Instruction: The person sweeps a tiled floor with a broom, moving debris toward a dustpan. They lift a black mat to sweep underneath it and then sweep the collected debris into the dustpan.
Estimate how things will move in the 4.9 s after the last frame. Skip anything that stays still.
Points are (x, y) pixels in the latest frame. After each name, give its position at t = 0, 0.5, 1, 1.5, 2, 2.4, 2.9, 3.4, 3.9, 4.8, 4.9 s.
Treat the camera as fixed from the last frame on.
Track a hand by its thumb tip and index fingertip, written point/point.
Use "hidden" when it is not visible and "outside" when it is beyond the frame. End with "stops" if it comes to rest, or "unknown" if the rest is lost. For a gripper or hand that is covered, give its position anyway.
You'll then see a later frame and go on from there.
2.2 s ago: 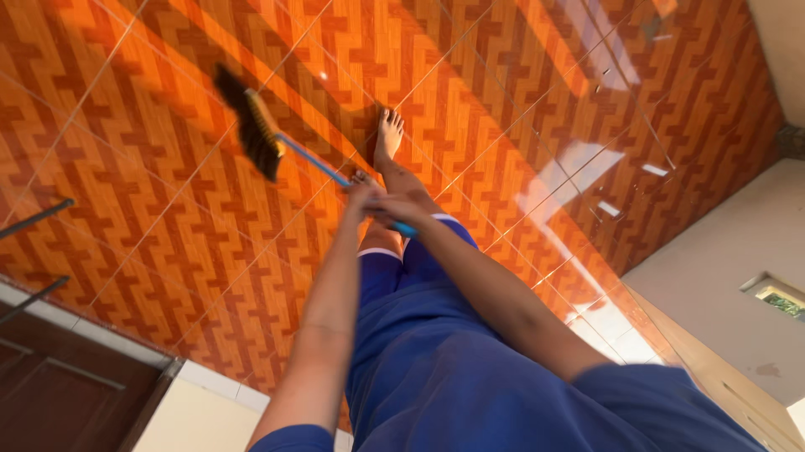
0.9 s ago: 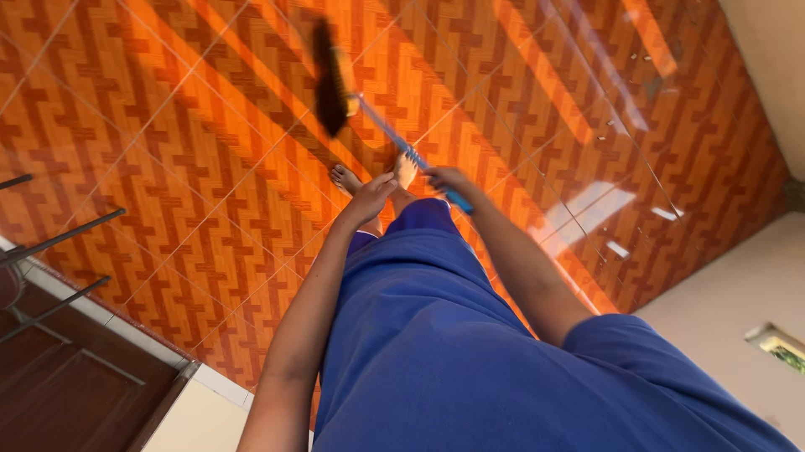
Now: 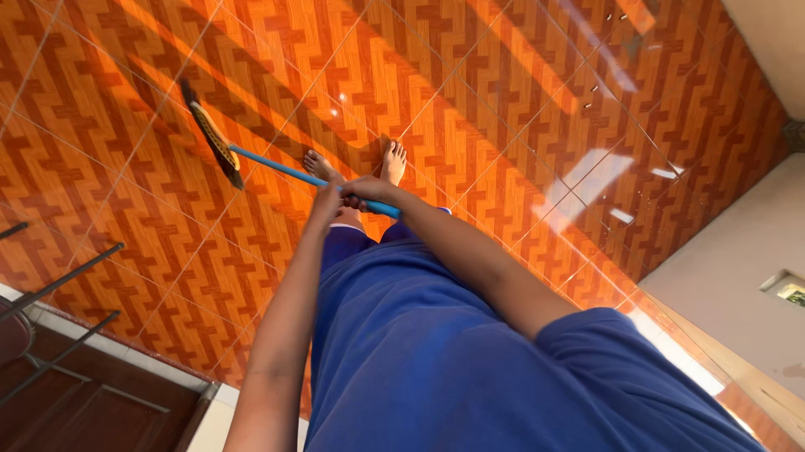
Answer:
broom with blue handle: (279, 167) (487, 91) (242, 148) (214, 132) (258, 51) (104, 114) outside (205, 66) (357, 15) outside outside
left hand: (335, 166)/(342, 178) (339, 176)/(347, 175) (280, 161)/(295, 171) (189, 191)/(207, 188) (208, 149)/(231, 152) (176, 122)/(210, 135) (208, 140)/(228, 143) (235, 84)/(261, 104) (189, 118)/(210, 124) (27, 109)/(66, 133) (13, 125)/(56, 131)
right hand: (336, 189)/(341, 198) (491, 135)/(491, 140) (341, 179)/(334, 178) (283, 150)/(280, 155) (285, 116)/(284, 118) (181, 138)/(188, 145) (394, 38)/(394, 49) (278, 130)/(287, 142) (392, 60)/(389, 70) (48, 137)/(67, 145) (17, 130)/(29, 136)

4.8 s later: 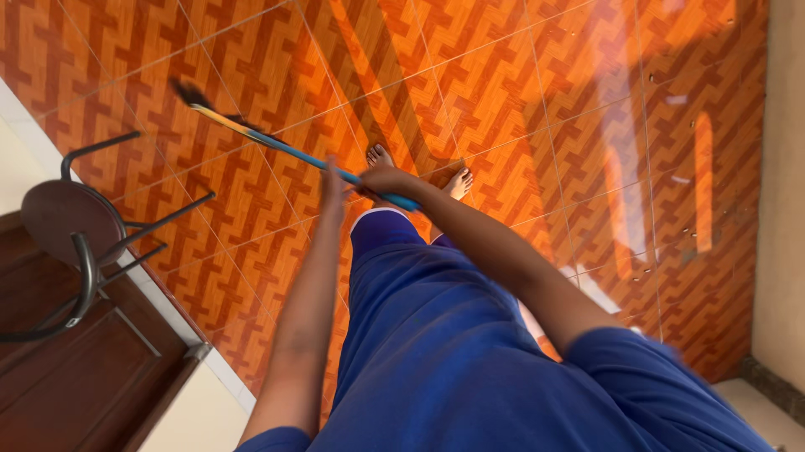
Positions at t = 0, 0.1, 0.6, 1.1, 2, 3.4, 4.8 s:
broom with blue handle: (289, 151) (284, 139) (543, 141) (329, 76) (568, 51) outside outside
left hand: (331, 147)/(323, 157) (312, 152)/(319, 154) (356, 154)/(365, 157) (358, 93)/(375, 122) (373, 16)/(380, 28) outside outside
right hand: (347, 186)/(352, 195) (320, 163)/(328, 173) (527, 181)/(527, 190) (398, 154)/(389, 147) (541, 78)/(539, 85) outside outside

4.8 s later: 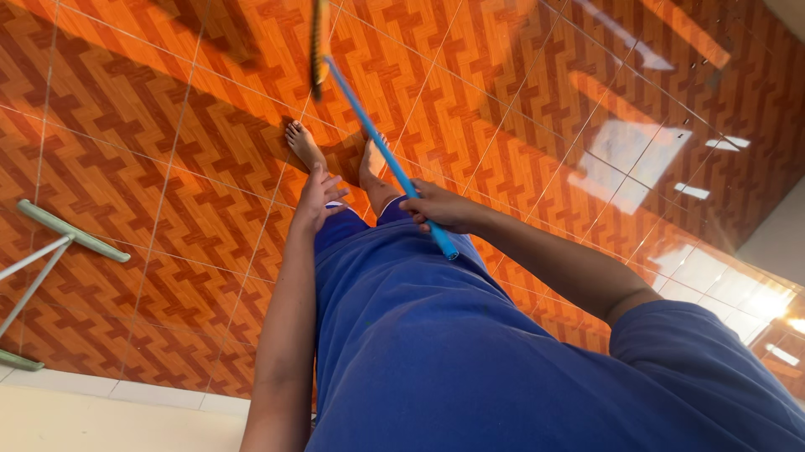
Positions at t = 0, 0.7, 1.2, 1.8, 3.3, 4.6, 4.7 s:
broom with blue handle: (362, 119) (429, 92) (413, 59) (29, 151) outside outside outside
left hand: (318, 168)/(328, 176) (300, 170)/(313, 168) (263, 129)/(278, 126) (77, 127)/(106, 134) outside/(183, 11) outside outside
right hand: (401, 205)/(401, 200) (485, 134)/(484, 138) (464, 133)/(462, 135) (98, 159)/(113, 164) outside outside outside

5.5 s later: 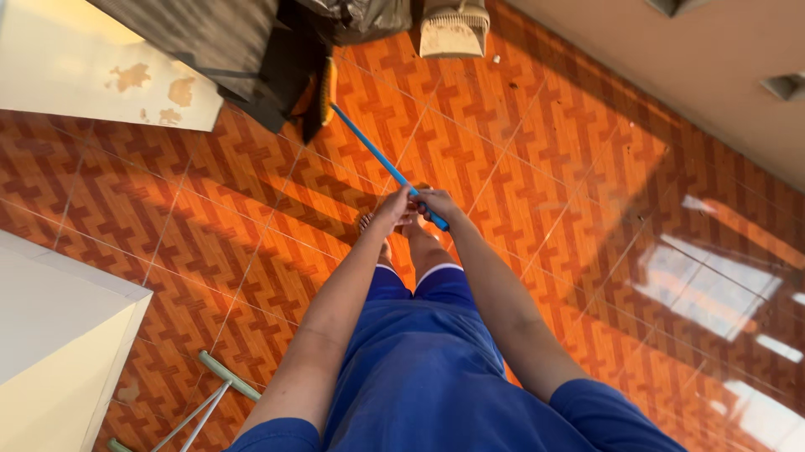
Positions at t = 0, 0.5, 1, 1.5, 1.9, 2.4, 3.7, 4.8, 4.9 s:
broom with blue handle: (365, 141) (540, 216) (378, 186) (494, 245) (559, 245) (362, 225) (305, 227) (247, 156) (234, 138)
left hand: (409, 176)/(421, 193) (414, 208)/(418, 217) (414, 212)/(398, 219) (403, 244)/(404, 246) (403, 231)/(402, 236) (405, 246)/(396, 260) (352, 240)/(362, 236) (242, 149)/(250, 162) (202, 127)/(204, 132)
right hand: (409, 193)/(409, 198) (545, 261)/(546, 270) (405, 273)/(404, 268) (517, 309)/(508, 312) (520, 280)/(517, 285) (395, 274)/(389, 271) (359, 244)/(364, 251) (306, 189)/(307, 197) (286, 173)/(292, 183)

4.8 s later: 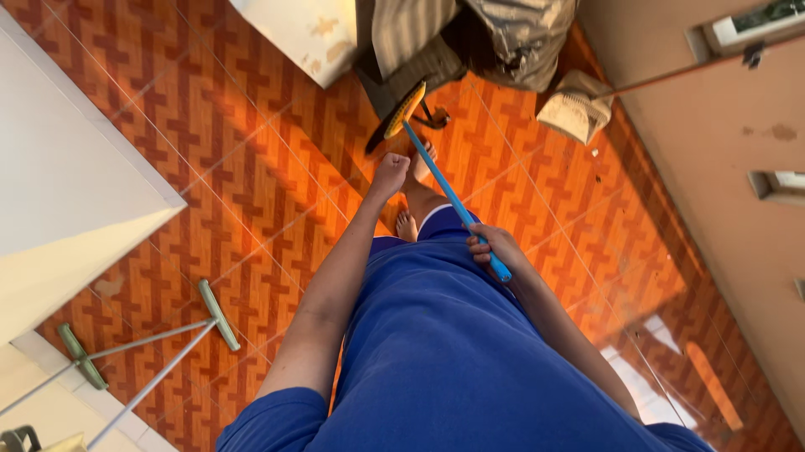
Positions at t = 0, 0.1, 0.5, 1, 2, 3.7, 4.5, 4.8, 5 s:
broom with blue handle: (434, 169) (436, 152) (434, 83) (406, 47) (384, 114) (364, 98) (384, 102) (391, 112) (383, 98)
black textured mat: (405, 44) (405, 44) (405, 44) (405, 44) outside outside outside outside outside
left hand: (412, 152)/(408, 164) (399, 123)/(394, 125) (354, 4)/outside outside outside outside outside outside outside
right hand: (475, 224)/(465, 228) (469, 204)/(463, 211) (451, 129)/(455, 139) (406, 113)/(403, 127) (362, 171)/(354, 182) (363, 176)/(356, 173) (366, 160)/(361, 165) (367, 173)/(364, 177) (369, 156)/(364, 164)

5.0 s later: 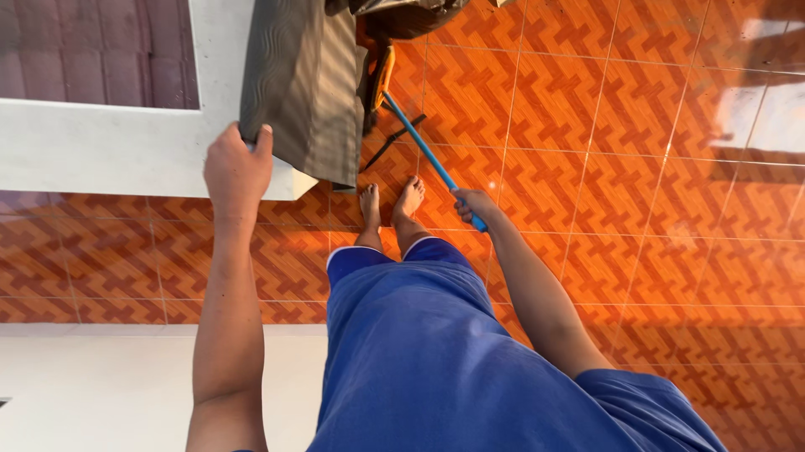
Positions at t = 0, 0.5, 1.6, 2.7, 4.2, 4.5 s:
broom with blue handle: (418, 139) (423, 131) (435, 148) (497, 154) (591, 176) (593, 148)
black textured mat: (308, 88) (318, 89) (335, 95) (341, 73) stops
left hand: (271, 128)/(258, 144) (297, 131)/(288, 150) (296, 120)/(285, 140) (327, 125)/(311, 104) (433, 158)/(432, 156) (442, 144)/(440, 142)
right hand: (451, 186)/(452, 194) (462, 190)/(459, 193) (452, 197)/(452, 202) (505, 223)/(505, 224) (608, 236)/(605, 235) (583, 217)/(580, 221)

